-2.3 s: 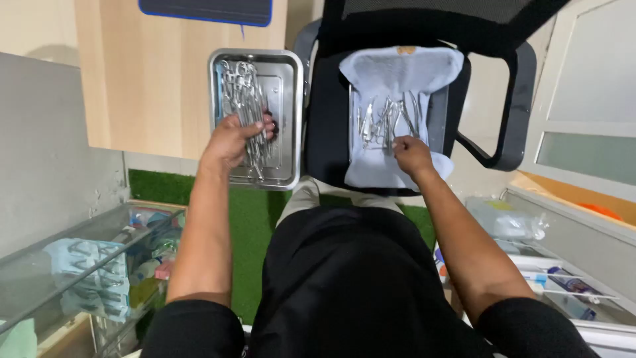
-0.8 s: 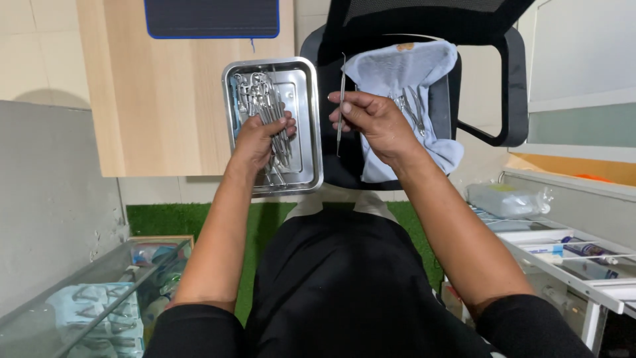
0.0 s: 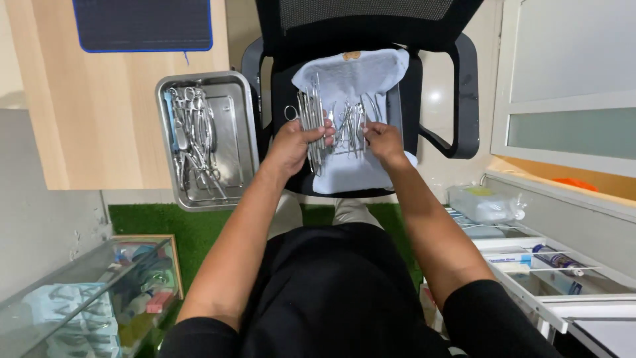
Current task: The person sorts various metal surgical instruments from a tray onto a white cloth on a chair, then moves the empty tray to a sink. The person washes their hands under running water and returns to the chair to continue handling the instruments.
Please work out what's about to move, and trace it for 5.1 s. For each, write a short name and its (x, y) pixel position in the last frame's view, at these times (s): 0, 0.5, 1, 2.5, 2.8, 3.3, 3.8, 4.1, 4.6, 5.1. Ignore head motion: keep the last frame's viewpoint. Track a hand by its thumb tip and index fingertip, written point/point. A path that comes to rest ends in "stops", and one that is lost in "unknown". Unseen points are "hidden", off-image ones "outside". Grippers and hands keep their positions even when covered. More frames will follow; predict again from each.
bundle of slim metal instruments: (312, 129) (346, 132) (324, 130) (292, 130) (297, 134) (315, 135) (339, 138) (331, 129) (311, 128) (331, 128)
slim steel dental spatula: hidden (358, 118) (357, 114) (376, 117) (378, 125) hidden hidden hidden hidden hidden
slim steel dental instrument: hidden hidden hidden hidden hidden hidden (355, 116) (385, 98) (359, 123) hidden
ring-handled steel clamp: (303, 129) (338, 132) (312, 127) (279, 132) (284, 135) (300, 135) (333, 141) (317, 129) (298, 126) (319, 122)
left hand: (322, 128)/(325, 118) (357, 130)/(361, 123) (337, 133)/(340, 117) (303, 128)/(306, 116) (308, 132)/(311, 123) (323, 131)/(326, 118) (356, 135)/(355, 124) (348, 130)/(350, 122) (322, 123)/(324, 109) (343, 126)/(347, 114)
right hand: (364, 130)/(361, 127) (369, 110)/(362, 109) (365, 104)/(357, 105) (375, 110)/(375, 110) (377, 117)/(383, 112) (386, 100)/(384, 100) (354, 115)/(355, 109) (387, 91)/(380, 86) (354, 125)/(358, 115) (356, 103)/(350, 100)

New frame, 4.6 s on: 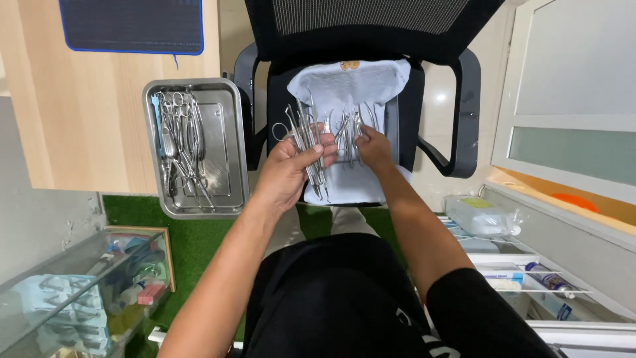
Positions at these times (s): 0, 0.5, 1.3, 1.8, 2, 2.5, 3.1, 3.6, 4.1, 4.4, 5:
bundle of slim metal instruments: (309, 149) (330, 151) (309, 148) (303, 149) (327, 150) (361, 162) (344, 158) (310, 152) (346, 157) (339, 156) (350, 159)
slim steel dental instrument: hidden (343, 134) (372, 138) hidden hidden hidden hidden hidden hidden hidden hidden
hooked steel dental probe: hidden hidden hidden hidden hidden (380, 150) (403, 145) (397, 123) hidden hidden hidden
straight steel dental instrument: hidden hidden hidden hidden hidden hidden hidden hidden (363, 133) (403, 119) hidden
ring-handled steel clamp: (296, 147) (317, 145) (294, 147) (289, 150) (314, 149) (350, 154) (339, 154) (298, 152) (337, 151) (330, 150) (345, 153)
left hand: (321, 146)/(324, 130) (342, 150)/(347, 138) (320, 152)/(319, 128) (313, 148)/(313, 134) (338, 152)/(342, 143) (377, 165)/(380, 153) (358, 153)/(359, 140) (319, 150)/(320, 136) (362, 155)/(366, 143) (355, 148)/(359, 136) (356, 157)/(361, 135)
right hand: (356, 136)/(361, 126) (357, 128)/(351, 123) (368, 144)/(370, 135) (360, 139)/(360, 135) (360, 137)/(355, 134) (380, 144)/(375, 142) (415, 122)/(410, 114) (386, 114)/(391, 108) (364, 139)/(361, 134) (401, 119)/(393, 115) (379, 149)/(373, 140)

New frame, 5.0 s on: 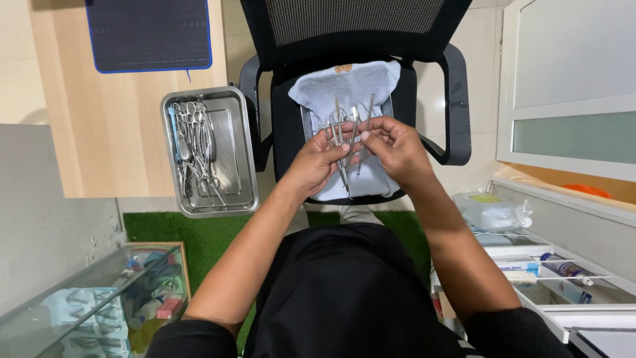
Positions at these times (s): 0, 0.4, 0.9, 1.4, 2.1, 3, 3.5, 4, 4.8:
bundle of slim metal instruments: (342, 149) (346, 149) (348, 148) (350, 141) (346, 125) (360, 139) (356, 132) (352, 132) (342, 122)
flat steel scalpel handle: (365, 134) (361, 132) (355, 133) (359, 121) (352, 113) hidden hidden hidden hidden
ring-handled steel clamp: (337, 144) (336, 147) (336, 150) (331, 152) (329, 134) (326, 138) stops
left hand: (346, 145)/(351, 127) (352, 149)/(358, 133) (353, 152)/(356, 139) (350, 152)/(347, 144) (343, 136)/(343, 132) (337, 151)/(323, 137) (345, 148)/(343, 142) (351, 148)/(348, 135) (342, 131)/(341, 121)
right hand: (365, 135)/(360, 129) (354, 136)/(360, 129) (348, 138)/(356, 130) (350, 129)/(359, 122) (344, 120)/(350, 114) (359, 133)/(366, 129) (356, 131)/(361, 130) (355, 128)/(356, 123) (350, 113)/(347, 105)

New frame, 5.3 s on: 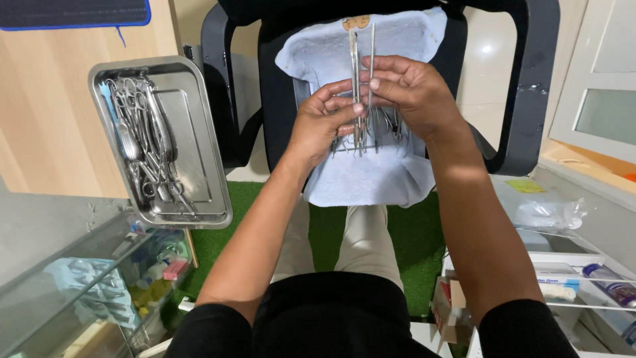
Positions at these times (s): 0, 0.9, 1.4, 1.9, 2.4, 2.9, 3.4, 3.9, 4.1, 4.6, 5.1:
bundle of slim metal instruments: (357, 94) (352, 129) hidden hidden hidden hidden hidden hidden hidden hidden hidden
thin steel rod instrument: (371, 80) (388, 105) hidden hidden hidden hidden hidden hidden hidden hidden hidden
steel extraction forceps: (162, 122) (162, 122) (162, 122) (162, 122) (162, 122) (162, 122) (162, 122) (162, 122) (162, 122) (156, 121) (163, 140)
left hand: (359, 107)/(356, 85) (352, 144)/(341, 131) (340, 150)/(335, 142) (236, 162)/(233, 145) (170, 141)/(121, 116) (176, 143)/(137, 120) (144, 134)/(135, 123) (135, 150)/(134, 150) (153, 145)/(137, 129) (139, 153)/(119, 130) (125, 136)/(134, 123)
right hand: (373, 81)/(364, 62) (381, 117)/(382, 105) (357, 133)/(359, 132) (333, 137)/(339, 142) (249, 171)/(259, 168) (276, 220)/(288, 214) (272, 220)/(286, 214) (227, 215)/(239, 206) (195, 199)/(206, 192) (148, 145)/(163, 137) (162, 152)/(165, 140)

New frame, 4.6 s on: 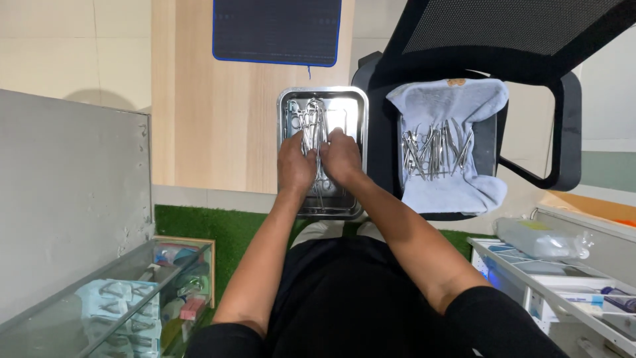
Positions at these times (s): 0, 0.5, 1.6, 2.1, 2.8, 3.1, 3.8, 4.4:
steel extraction forceps: (320, 131) (330, 143) (332, 165) (418, 147) (427, 141) (427, 141) hidden hidden
left hand: (311, 151)/(300, 133) (328, 133)/(324, 127) (334, 169)/(330, 181) (391, 167)/(387, 149) (425, 171)/(417, 159) (418, 169)/(415, 158) (310, 171)/(301, 163) (316, 173)/(312, 168)
right hand: (324, 145)/(332, 141) (341, 149)/(339, 141) (346, 173)/(347, 176) (412, 161)/(428, 147) (436, 158)/(451, 150) (442, 163)/(444, 161) (320, 163)/(336, 154) (328, 163)/(340, 155)

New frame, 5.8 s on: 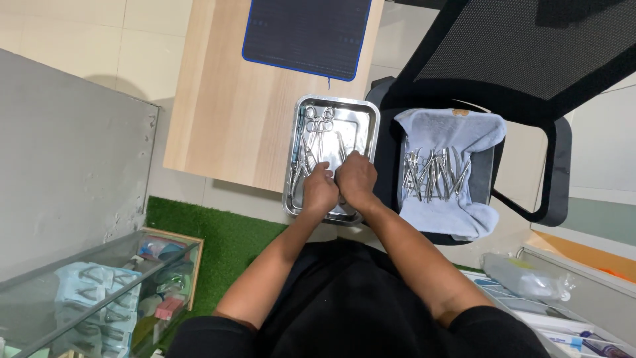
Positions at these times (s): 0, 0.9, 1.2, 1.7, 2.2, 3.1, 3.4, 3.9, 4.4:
steel tweezers: hidden (338, 155) (341, 158) (344, 158) (345, 158) (331, 161) (326, 167) (405, 165) (422, 186)
small steel scissors: hidden (343, 183) (337, 179) (339, 181) (336, 179) (329, 181) (329, 177) hidden hidden
left hand: (326, 176)/(326, 163) (344, 157)/(346, 152) (343, 158)/(348, 158) (350, 166)/(349, 142) (348, 163)/(347, 147) (335, 170)/(338, 170) (331, 163)/(328, 161) (408, 166)/(406, 162) (429, 182)/(424, 179)
right hand: (346, 167)/(351, 164) (342, 170)/(343, 164) (350, 157)/(348, 148) (350, 156)/(353, 147) (347, 149)/(352, 142) (394, 112)/(390, 113) (362, 157)/(361, 158) (409, 179)/(406, 177) (452, 190)/(448, 193)

